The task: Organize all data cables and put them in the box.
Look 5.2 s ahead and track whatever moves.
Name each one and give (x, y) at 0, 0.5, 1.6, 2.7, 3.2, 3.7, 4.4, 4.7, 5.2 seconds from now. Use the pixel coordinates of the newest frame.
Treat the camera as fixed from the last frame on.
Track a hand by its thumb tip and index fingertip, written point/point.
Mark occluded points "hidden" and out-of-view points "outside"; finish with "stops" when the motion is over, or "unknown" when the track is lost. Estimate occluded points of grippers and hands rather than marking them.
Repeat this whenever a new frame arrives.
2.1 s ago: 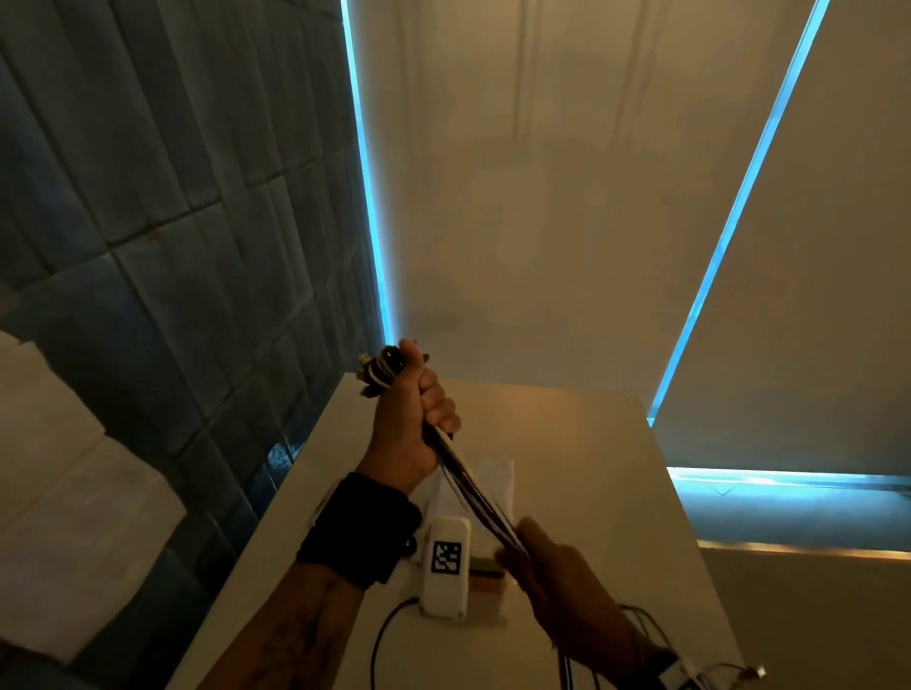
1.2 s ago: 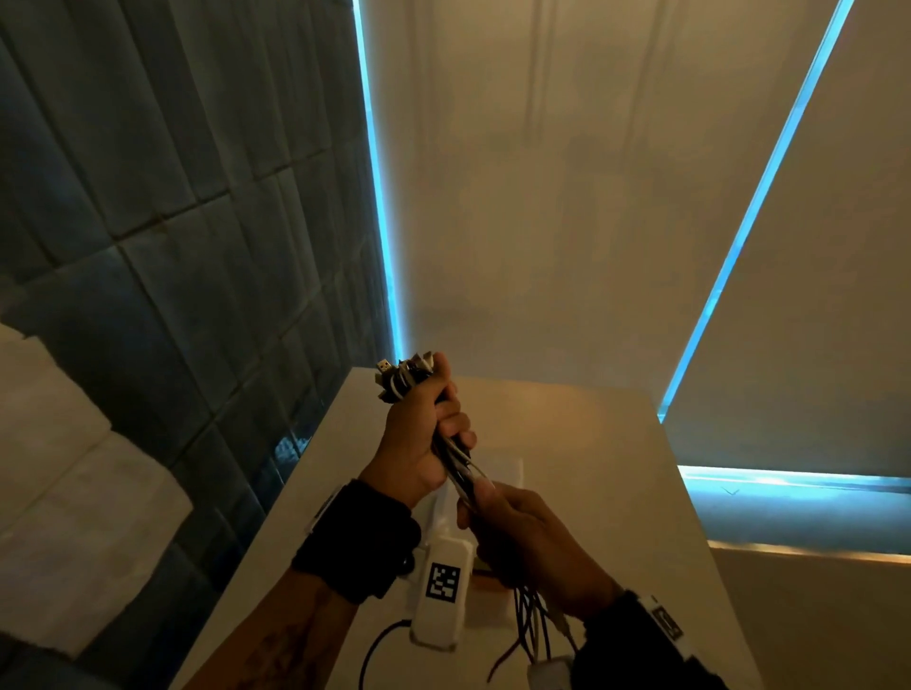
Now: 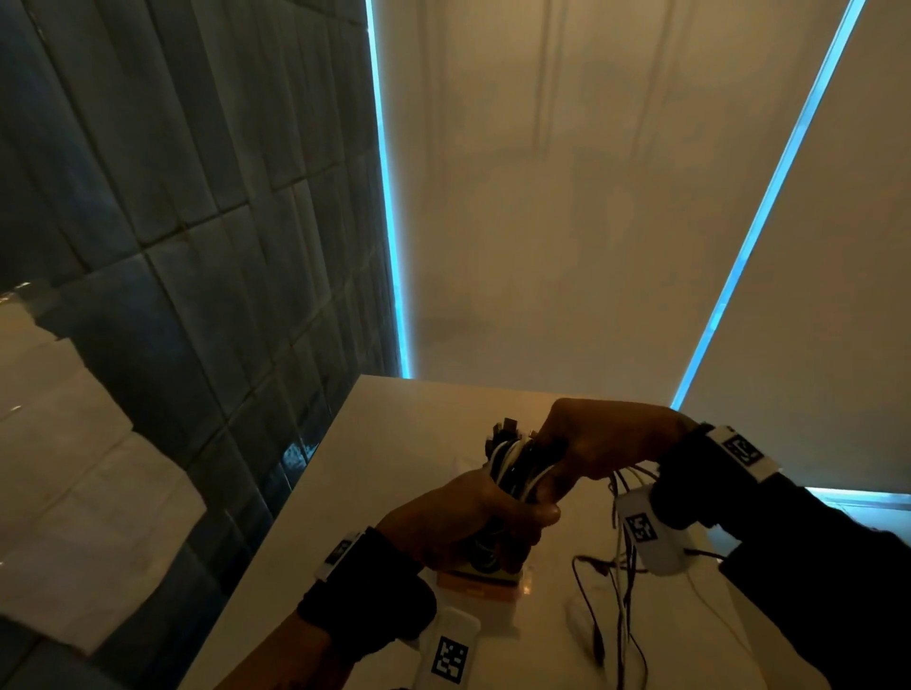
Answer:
bundle of black and white data cables: (501, 498) (476, 483) (457, 451) (479, 424) (470, 465) (481, 477) (486, 484) (494, 504) (500, 484)
left hand: (552, 518)/(549, 507) (521, 466)/(507, 480) (471, 404)/(483, 434) (495, 370)/(498, 403) (507, 420)/(483, 452) (526, 464)/(542, 464) (527, 455)/(523, 472) (539, 499)/(536, 499) (539, 441)/(528, 465)
right hand: (534, 495)/(532, 488) (583, 417)/(564, 456) (494, 513)/(487, 469) (510, 516)/(509, 562) (534, 536)/(569, 566) (528, 469)/(554, 466) (544, 438)/(569, 432) (563, 418)/(590, 417) (528, 362)/(540, 392)

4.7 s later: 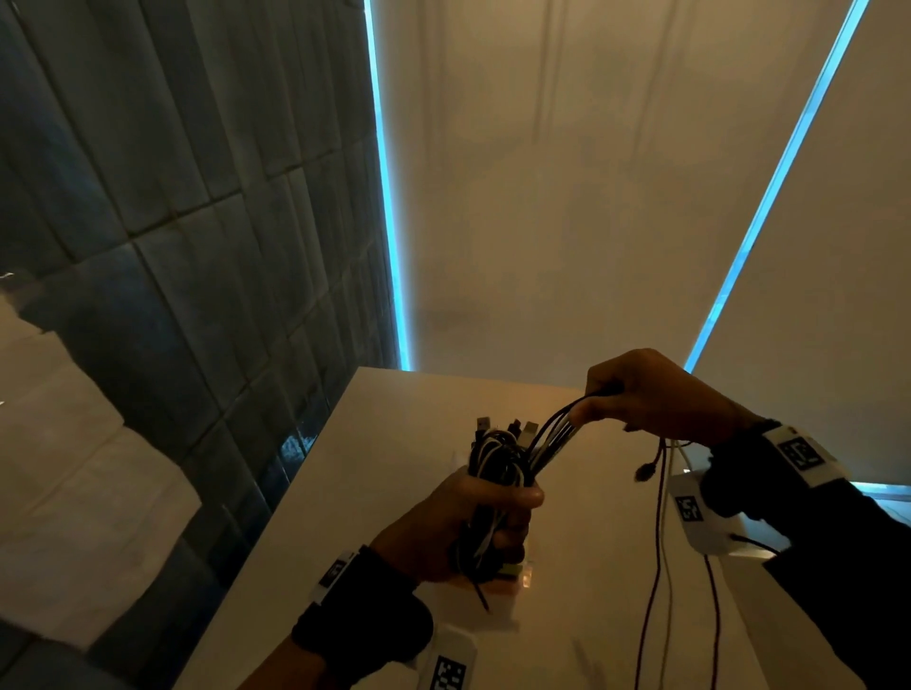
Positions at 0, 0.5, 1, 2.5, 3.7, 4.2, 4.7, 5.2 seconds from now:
bundle of black and white data cables: (495, 502) (501, 483) (463, 436) (456, 405) (507, 483) (505, 488) (491, 482) (478, 462)
left hand: (542, 498)/(539, 498) (542, 439)/(531, 463) (495, 401)/(492, 424) (471, 359)/(473, 389) (559, 481)/(573, 467) (552, 498)/(562, 478) (537, 480)/(536, 470) (514, 418)/(503, 438)
right hand: (566, 415)/(594, 414) (531, 356)/(542, 388) (474, 456)/(465, 444) (502, 478)/(483, 516) (542, 499)/(553, 497) (549, 443)/(552, 435) (560, 409)/(546, 406) (554, 391)/(535, 401)

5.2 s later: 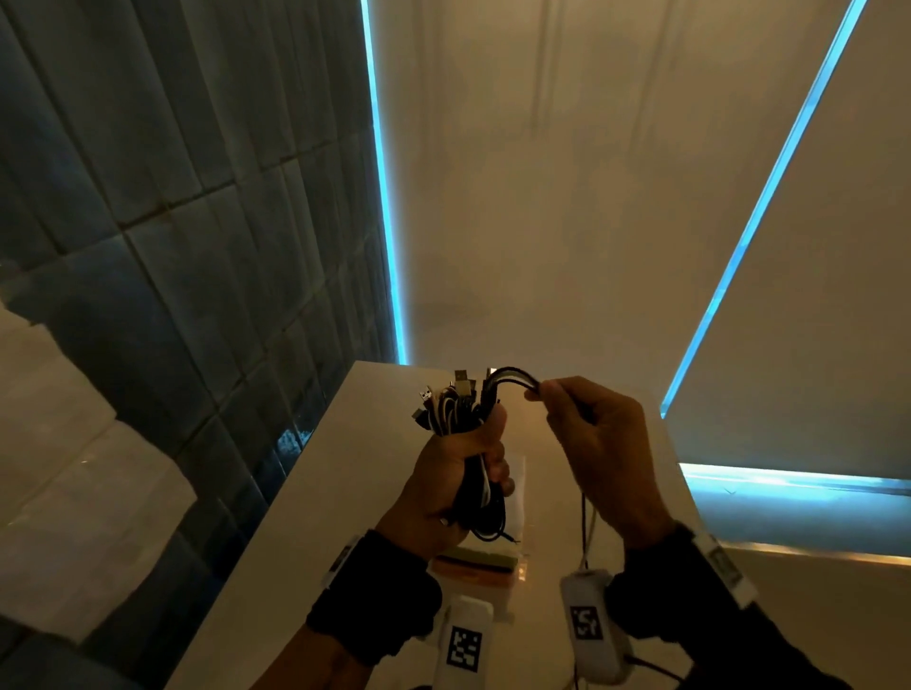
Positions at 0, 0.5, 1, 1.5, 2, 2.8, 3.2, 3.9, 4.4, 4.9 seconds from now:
bundle of black and white data cables: (471, 455) (441, 426) (411, 391) (433, 403) (443, 420) (484, 485) (479, 485) (479, 489) (462, 462) (391, 391)
left hand: (507, 411)/(496, 432) (478, 404)/(462, 418) (443, 379)/(422, 380) (464, 378)/(453, 386) (459, 376)/(461, 392) (525, 477)/(542, 473) (522, 480)/(526, 463) (517, 451)/(508, 467) (487, 407)/(508, 430) (418, 371)/(405, 377)
right hand: (548, 385)/(529, 394) (467, 472)/(452, 449) (513, 493)/(484, 484) (466, 482)/(461, 526) (481, 499)/(488, 537) (538, 449)/(539, 445) (538, 419)/(562, 432) (533, 383)/(525, 415) (478, 454)/(473, 463) (494, 571)/(471, 588)

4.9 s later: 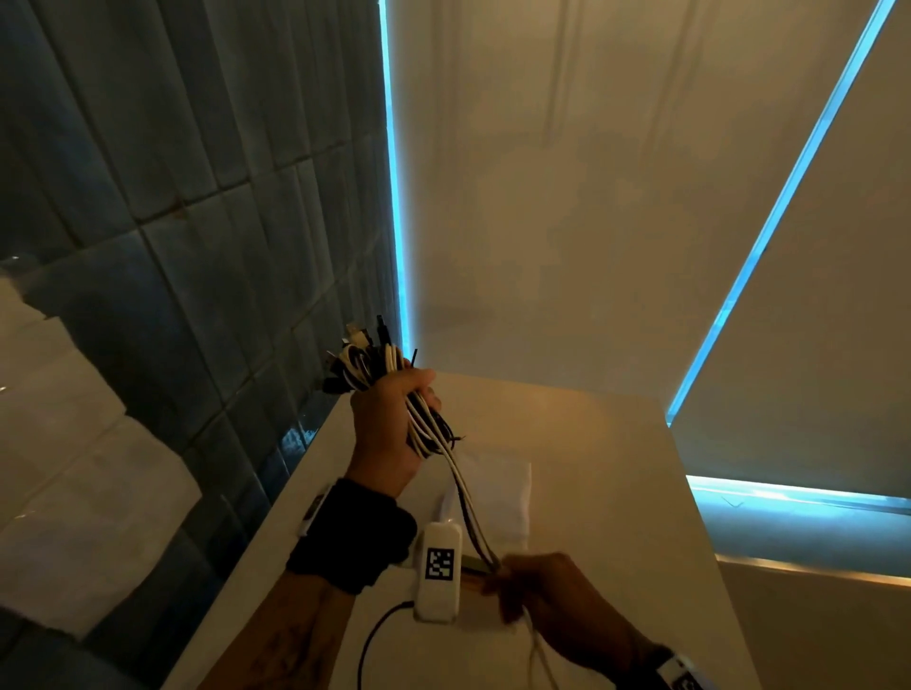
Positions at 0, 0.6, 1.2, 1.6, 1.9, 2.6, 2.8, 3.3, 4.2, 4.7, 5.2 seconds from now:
bundle of black and white data cables: (401, 396) (420, 405) (457, 439) (465, 475) (477, 489) (466, 496) (457, 475) (474, 471) (403, 389) (428, 405) (464, 454)
left hand: (430, 375)/(417, 382) (454, 383)/(444, 388) (491, 404)/(475, 408) (511, 479)/(492, 475) (518, 491)/(543, 477) (511, 486)/(518, 481) (502, 457)/(497, 457) (514, 421)/(511, 446) (440, 379)/(426, 367) (473, 396)/(459, 386) (505, 443)/(505, 422)
right hand: (500, 581)/(477, 598) (485, 466)/(469, 501) (484, 518)/(494, 544) (531, 480)/(545, 490) (523, 445)/(533, 453) (547, 418)/(546, 430) (560, 427)/(546, 455) (503, 447)/(492, 462) (536, 525)/(507, 498) (469, 488)/(450, 523) (525, 511)/(524, 535)

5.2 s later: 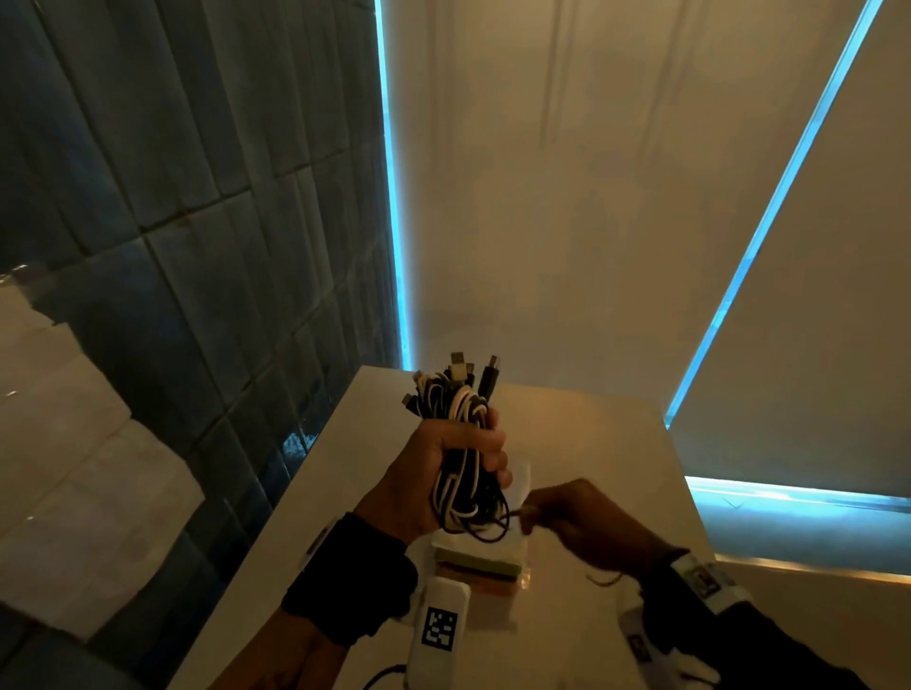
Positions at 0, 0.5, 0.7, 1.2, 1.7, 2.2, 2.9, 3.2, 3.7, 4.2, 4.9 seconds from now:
bundle of black and white data cables: (463, 452) (483, 479) (477, 482) (483, 499) (453, 484) (457, 479) (402, 445) (441, 469) (466, 492) (480, 514) (492, 516)
left hand: (502, 441)/(502, 420) (525, 488)/(549, 469) (520, 496)/(525, 475) (530, 496)/(539, 471) (499, 464)/(489, 450) (486, 429)/(494, 446) (429, 421)/(417, 410) (469, 471)/(467, 442) (498, 500)/(504, 479) (519, 504)/(519, 500) (531, 525)/(525, 494)
right hand: (523, 508)/(523, 532) (542, 431)/(551, 439) (541, 430)/(554, 434) (544, 411)/(560, 421) (554, 424)/(549, 444) (468, 467)/(458, 471) (488, 545)/(470, 560) (521, 529)/(518, 547) (511, 441)/(521, 459) (503, 442)/(510, 459) (464, 510)/(457, 441)

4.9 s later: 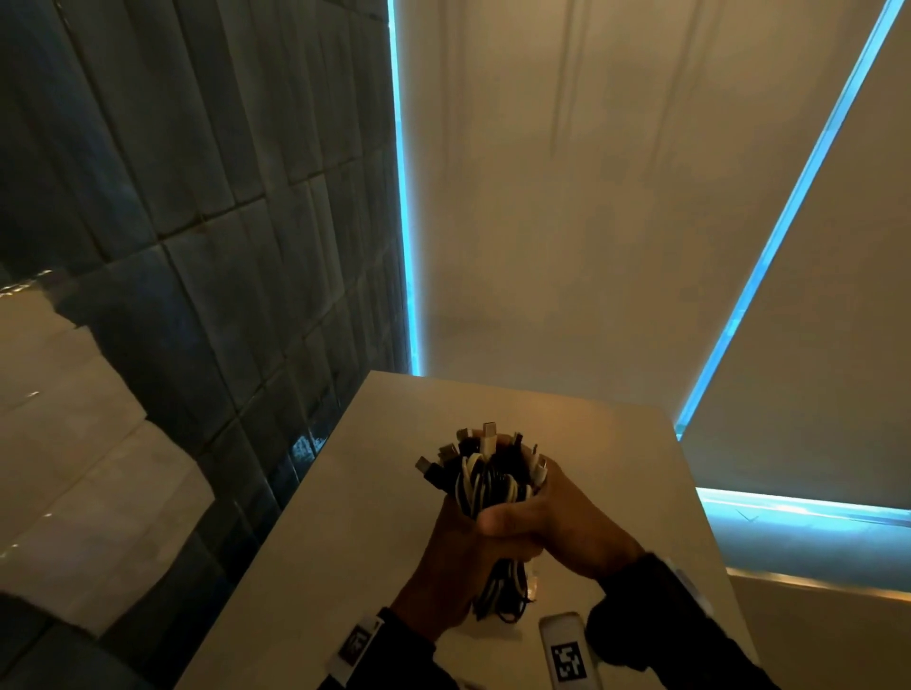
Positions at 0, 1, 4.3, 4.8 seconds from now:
bundle of black and white data cables: (497, 524) (429, 551) (478, 649) (475, 620)
orange box drawer: (483, 589) (483, 589) (459, 604) (471, 600)
left hand: (535, 533)/(530, 502) (469, 574)/(451, 563) (449, 614)/(421, 560) (442, 625)/(441, 599)
right hand: (468, 516)/(462, 448) (489, 523)/(487, 480) (460, 649)/(448, 632) (450, 619)/(452, 630)

